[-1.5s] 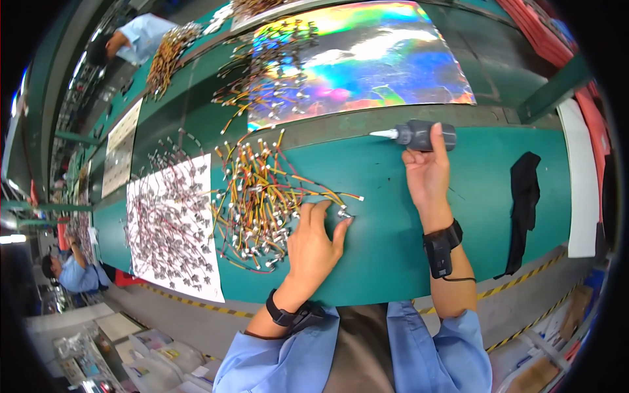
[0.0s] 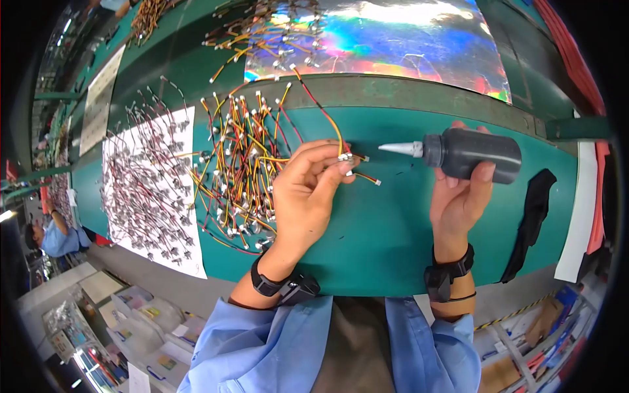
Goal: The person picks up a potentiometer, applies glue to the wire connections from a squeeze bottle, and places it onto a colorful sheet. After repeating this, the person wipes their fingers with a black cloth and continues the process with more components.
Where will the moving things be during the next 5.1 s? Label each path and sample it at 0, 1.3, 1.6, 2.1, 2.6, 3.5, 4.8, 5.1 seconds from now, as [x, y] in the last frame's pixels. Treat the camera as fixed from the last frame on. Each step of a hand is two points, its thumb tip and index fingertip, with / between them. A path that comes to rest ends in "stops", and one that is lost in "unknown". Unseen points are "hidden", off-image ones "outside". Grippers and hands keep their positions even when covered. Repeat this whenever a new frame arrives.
dark gray squeeze glue bottle: [466, 154] [450, 182] [453, 179] [452, 179] [452, 177] [452, 129] [455, 122] [454, 121]
potentiometer with red, yellow and black wires: [344, 154] [351, 164] [351, 164] [351, 163] [350, 162] outside hidden hidden
left hand: [343, 166]/[340, 146] [349, 176]/[347, 158] unknown
right hand: [494, 169]/[474, 128] [451, 221]/[475, 145] [454, 213]/[476, 142] [453, 209]/[473, 140] [454, 202]/[473, 138] [476, 128]/[452, 119] [477, 122]/[459, 119] [482, 120]/[462, 115]

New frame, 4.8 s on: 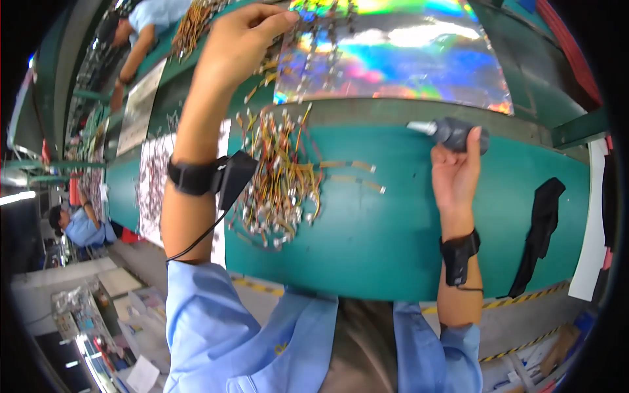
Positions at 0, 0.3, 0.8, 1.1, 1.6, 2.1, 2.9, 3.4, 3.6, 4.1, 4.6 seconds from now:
dark gray squeeze glue bottle: [455, 135] [452, 133] [453, 131] [453, 135] [452, 162] [432, 184] [431, 182] [431, 180] [434, 181] [436, 152] [454, 138]
potentiometer with red, yellow and black wires: hidden [310, 218] [311, 222] [269, 220] [344, 165] [345, 171] [345, 171] [346, 171] [347, 172] [344, 169] [309, 33]
left hand: [288, 17]/[286, 17] [255, 220]/[258, 215] [309, 224]/[309, 213] [290, 226]/[282, 205] [347, 173]/[345, 160] [347, 178]/[343, 166] [349, 181]/[343, 169] [348, 181]/[344, 169] [348, 181]/[344, 169] [347, 180]/[342, 167] [312, 42]/[303, 40]
right hand: [476, 132]/[458, 131] [478, 129]/[460, 126] [478, 129]/[460, 124] [478, 132]/[459, 129] [474, 173]/[464, 133] [428, 207]/[454, 143] unknown

